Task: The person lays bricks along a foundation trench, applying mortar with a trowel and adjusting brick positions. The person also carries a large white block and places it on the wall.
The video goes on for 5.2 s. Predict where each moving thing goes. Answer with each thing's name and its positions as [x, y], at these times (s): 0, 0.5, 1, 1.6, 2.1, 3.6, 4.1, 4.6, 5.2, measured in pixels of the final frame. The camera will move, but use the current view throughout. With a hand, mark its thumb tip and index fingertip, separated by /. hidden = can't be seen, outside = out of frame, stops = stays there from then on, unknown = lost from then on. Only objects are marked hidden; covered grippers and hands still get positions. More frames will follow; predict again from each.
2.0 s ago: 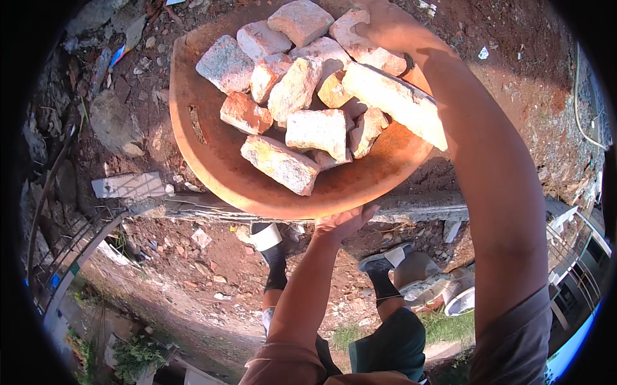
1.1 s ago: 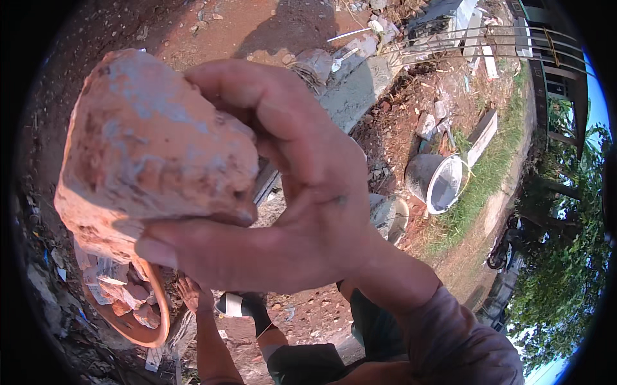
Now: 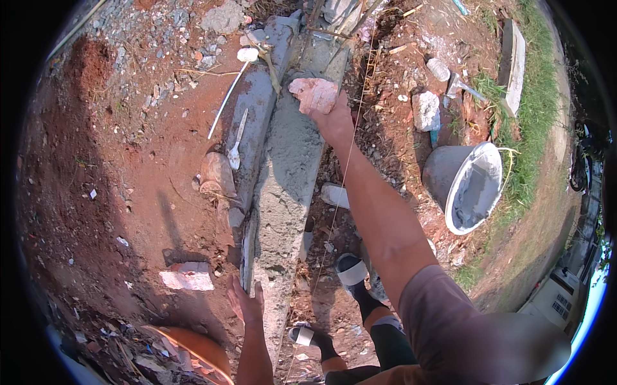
broken pink brick chunk: [314, 94] [304, 94] [300, 93] [307, 107] stops
left hand: [258, 285]/[234, 276] [254, 287]/[232, 279] [256, 285]/[235, 278] [268, 271]/[244, 263] [265, 305]/[245, 289] outside outside outside unknown
right hand: [312, 109]/[339, 94] [301, 118]/[329, 79] [303, 115]/[322, 75] [329, 103]/[348, 71] [420, 282]/[433, 259] [314, 352]/[318, 330] outside [319, 368]/[324, 352] [335, 354]/[343, 338]

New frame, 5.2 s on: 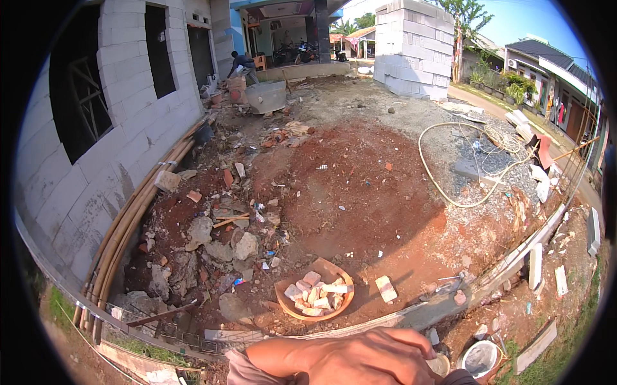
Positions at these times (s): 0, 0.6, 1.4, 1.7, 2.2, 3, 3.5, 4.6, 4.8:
pale pink half brick: [311, 278] [311, 278] [311, 278] [311, 278] [311, 278] [311, 278] [311, 278] [344, 336] [379, 352]
left hand: outside [492, 370]/[522, 344] [350, 283]/[312, 257] outside [334, 378]/[329, 378] [311, 348]/[308, 350] [333, 364]/[331, 367] [336, 355]/[333, 356] [373, 359]/[369, 360]
right hand: [403, 353]/[409, 354] [414, 336]/[415, 339] [402, 351]/[404, 351] [393, 298]/[396, 291] [351, 314]/[358, 308] [360, 325]/[370, 322] [353, 292]/[360, 286] [338, 342]/[350, 326] [374, 362]/[388, 343]

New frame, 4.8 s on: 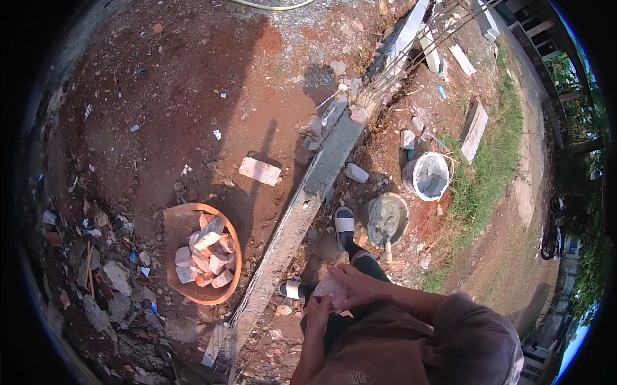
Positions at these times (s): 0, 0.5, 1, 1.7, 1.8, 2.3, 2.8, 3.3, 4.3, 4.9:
pale pink half brick: [331, 290] [361, 150] [344, 130] stops
left hand: [330, 293]/[324, 288] [351, 265]/[346, 267] [343, 291]/[342, 297] [341, 288]/[336, 294] [343, 284]/[336, 288] [334, 283]/[327, 286] [331, 285]/[324, 288] [323, 273]/[316, 275] [334, 330]/[328, 329] [334, 329]/[327, 329]
right hand: [338, 307]/[329, 269] [362, 168]/[372, 150] [344, 143]/[352, 125] [347, 141]/[358, 128] [354, 153]/[366, 141] [342, 140]/[346, 124] [350, 148]/[354, 131] [365, 203]/[375, 189] [219, 265]/[210, 258] [229, 281]/[221, 273]

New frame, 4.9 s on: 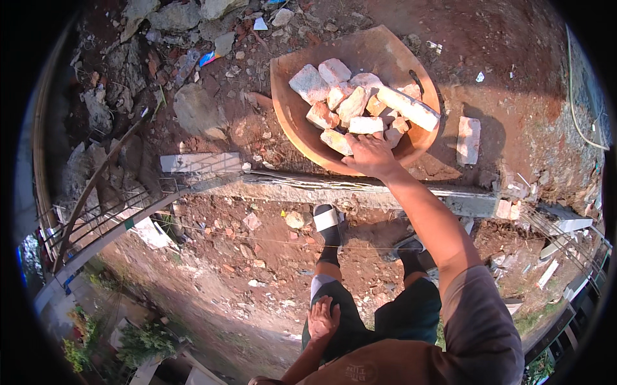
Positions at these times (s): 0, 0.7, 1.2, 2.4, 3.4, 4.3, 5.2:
long orange brick piece: [338, 142] [448, 260] [495, 234] [499, 208] stops
red brick with grey mortar stains: [308, 84] [308, 84] [308, 84] [308, 84] [308, 84] [304, 76] [468, 282]
left hand: [337, 308]/[330, 300] [437, 266]/[429, 253] [408, 267]/[397, 262] [369, 290]/[359, 284] [352, 293]/[337, 281] [346, 295]/[333, 283] [458, 263]/[455, 264]
right hand: [348, 156]/[352, 138] [456, 289]/[474, 261] [481, 243]/[494, 238] [492, 263]/[491, 264] [355, 96]/[349, 75] [309, 85]/[316, 50] [462, 297]/[479, 279]

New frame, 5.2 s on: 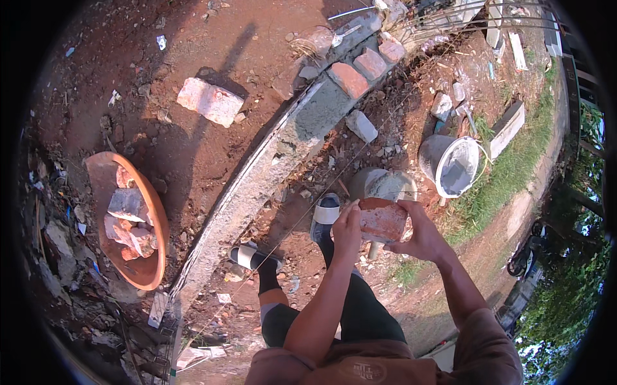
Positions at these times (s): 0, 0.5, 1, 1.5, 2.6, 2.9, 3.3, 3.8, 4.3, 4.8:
red brick with grey mortar stains: [382, 220] [331, 102] [326, 103] [335, 105] stops
left hand: [352, 208]/[357, 203] [292, 235]/[293, 234] [291, 260]/[292, 260] [290, 267]/[288, 266] [213, 348]/[209, 343] [247, 354]/[249, 349] [268, 359]/[269, 353] [267, 356]/[268, 353] [259, 358]/[260, 354] [299, 359]/[298, 360]
right hand: [387, 249]/[400, 199] [329, 125]/[345, 99] [323, 122]/[338, 99] [320, 146]/[335, 125] [390, 297]/[393, 290] [427, 263]/[425, 251] [435, 255]/[437, 244] [426, 259]/[432, 247] [448, 245]/[449, 236] [449, 264]/[450, 245]

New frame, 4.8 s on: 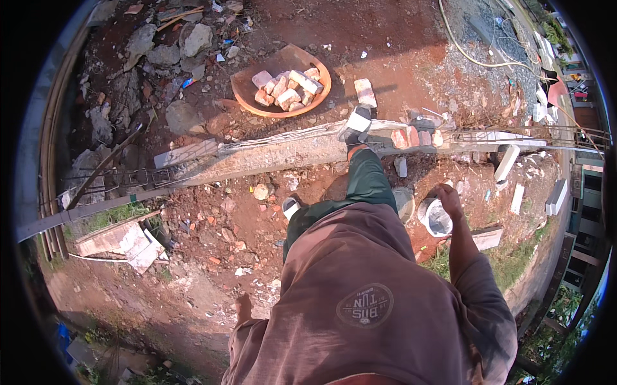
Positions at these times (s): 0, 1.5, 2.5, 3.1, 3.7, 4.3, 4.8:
wooden-handled trowel: [387, 222] [387, 222] [384, 223] [392, 218] [392, 222] [389, 209] [390, 212]
left hand: [253, 294]/[248, 297] [267, 176]/[263, 176] [326, 219]/[321, 206] [321, 219]/[315, 206] [326, 214]/[320, 200] [305, 210]/[298, 200] [303, 214]/[294, 206]
right hand: [440, 190]/[441, 190] [404, 287]/[404, 285] [376, 227]/[378, 235] [384, 223]/[385, 227] [382, 225]/[382, 229] [381, 210]/[379, 211] [373, 225]/[374, 225]

